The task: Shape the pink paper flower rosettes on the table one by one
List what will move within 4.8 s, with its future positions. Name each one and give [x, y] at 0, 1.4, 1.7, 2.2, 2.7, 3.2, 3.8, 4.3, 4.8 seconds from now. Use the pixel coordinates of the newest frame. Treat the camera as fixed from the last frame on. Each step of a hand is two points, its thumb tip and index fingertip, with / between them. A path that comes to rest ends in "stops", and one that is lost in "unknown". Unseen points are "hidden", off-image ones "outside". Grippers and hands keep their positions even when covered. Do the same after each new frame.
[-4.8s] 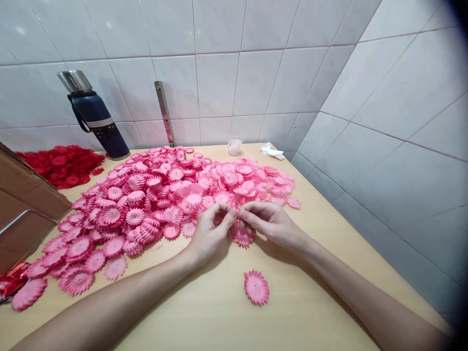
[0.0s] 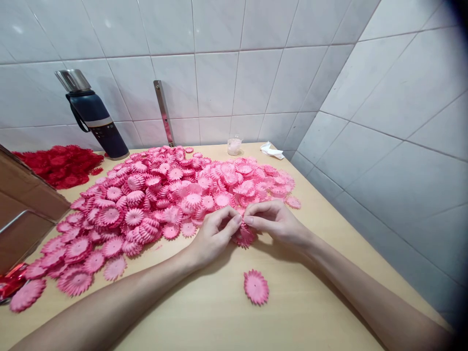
left hand: [244, 219]/[242, 230] [240, 216]/[243, 229] [244, 221]/[246, 232] [240, 222]/[250, 238] [233, 214]/[239, 224] [244, 218]/[245, 229] [230, 209]/[220, 216] [241, 215]/[238, 220] [243, 215]/[239, 219]
right hand: [246, 222]/[244, 227] [244, 219]/[242, 225] [243, 222]/[243, 229] [242, 225]/[245, 236] [252, 208]/[254, 212] [245, 221]/[245, 225] [271, 188]/[278, 198] [242, 218]/[240, 222] [242, 219]/[239, 225]

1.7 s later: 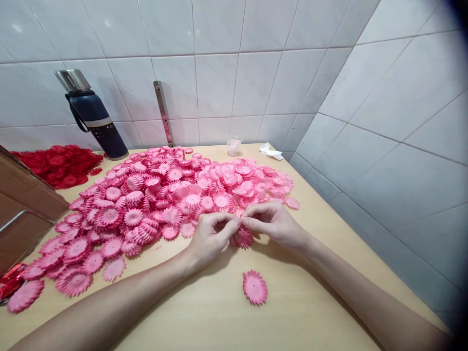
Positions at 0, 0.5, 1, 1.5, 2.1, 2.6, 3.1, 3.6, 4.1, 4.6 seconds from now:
left hand: [243, 221]/[245, 232] [239, 222]/[249, 239] [232, 214]/[238, 224] [243, 218]/[244, 230] [229, 209]/[220, 217] [240, 215]/[237, 221] stops
right hand: [242, 222]/[242, 230] [241, 226]/[244, 237] [251, 208]/[253, 213] [244, 222]/[244, 226] [269, 189]/[277, 199] [241, 219]/[239, 223] [242, 219]/[238, 226] stops

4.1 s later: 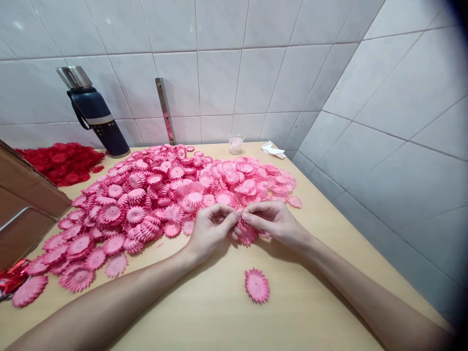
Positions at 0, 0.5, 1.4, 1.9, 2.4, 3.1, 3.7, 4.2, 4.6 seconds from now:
left hand: [246, 213]/[242, 219] [245, 213]/[241, 219] [243, 212]/[243, 220] [243, 213]/[244, 215] [244, 214]/[245, 216] [243, 216]/[245, 210] [243, 218]/[246, 212] [243, 217]/[245, 213] [240, 215]/[241, 214]
right hand: [244, 218]/[242, 224] [244, 218]/[240, 225] [245, 215]/[245, 220] [245, 213]/[239, 213] [244, 217]/[242, 221] [247, 212]/[241, 211] [247, 212]/[244, 214] [245, 215]/[244, 218] [245, 216]/[240, 217]

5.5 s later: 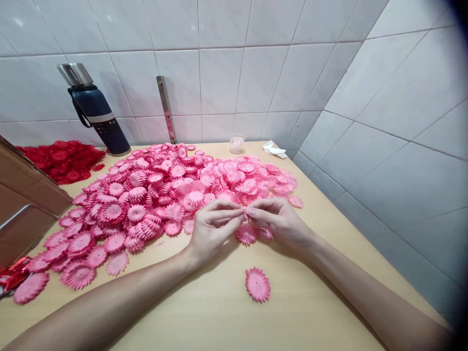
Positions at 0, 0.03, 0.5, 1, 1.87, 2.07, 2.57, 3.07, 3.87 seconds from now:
pink paper rosette stack: [257, 285] [257, 285] [257, 285] [257, 285] [257, 285] [257, 285] [257, 285] [257, 282] [242, 209]
thin pink paper rosette: [244, 211] [244, 211] [245, 212] [244, 212] [229, 206] [228, 203] [241, 210] hidden hidden
left hand: [244, 221]/[249, 212] [244, 221]/[249, 212] [246, 220]/[250, 213] [247, 219]/[246, 217] [226, 202]/[223, 211] [232, 203]/[222, 202] [244, 214]/[232, 201] [274, 298]/[276, 266] [242, 215]/[245, 202]

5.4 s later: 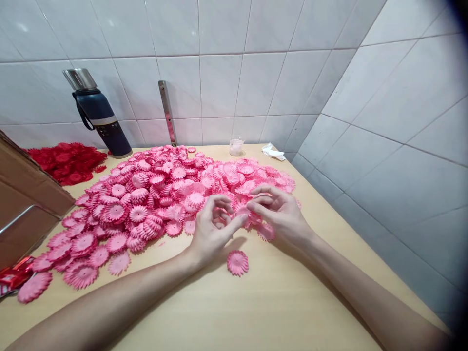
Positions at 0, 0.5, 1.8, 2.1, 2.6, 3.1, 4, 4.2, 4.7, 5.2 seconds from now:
pink paper rosette stack: [237, 262] [237, 262] [237, 262] [237, 262] [237, 262] [245, 214] [238, 213] [239, 212] stops
left hand: [246, 219]/[235, 209] [242, 214]/[231, 209] [240, 211]/[237, 211] [249, 220]/[248, 213] [231, 207]/[213, 182] [243, 216]/[247, 208] [245, 218]/[243, 211] [247, 224]/[239, 202] [248, 224]/[241, 217] [240, 211]/[240, 215]
right hand: [250, 205]/[252, 196] [243, 222]/[243, 203] [250, 204]/[264, 202] [245, 211]/[255, 210] [237, 243]/[247, 230] [245, 221]/[245, 215] [251, 205]/[251, 207] [244, 219]/[246, 214] [247, 220]/[249, 210] [246, 220]/[252, 212]

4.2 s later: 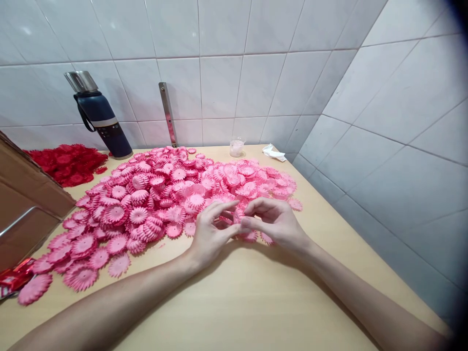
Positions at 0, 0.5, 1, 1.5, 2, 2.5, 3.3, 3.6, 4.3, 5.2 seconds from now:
pink paper rosette stack: [239, 214] [244, 216] [242, 216] [236, 215] [228, 207] [242, 215] [235, 209] [243, 209] [231, 205] [240, 211]
left hand: [248, 227]/[240, 204] [248, 226]/[241, 219] [240, 213]/[240, 217] [231, 207]/[230, 210] [221, 203]/[218, 207] [244, 217]/[237, 218] [234, 208]/[228, 202] [242, 213]/[235, 208] [238, 206]/[226, 192] [244, 219]/[241, 201]
right hand: [244, 221]/[246, 216] [247, 222]/[250, 212] [246, 222]/[253, 214] [250, 223]/[264, 213] [252, 207]/[263, 205] [245, 214]/[248, 210] [255, 196]/[255, 189] [250, 206]/[251, 199] [259, 193]/[257, 201] [246, 218]/[242, 207]

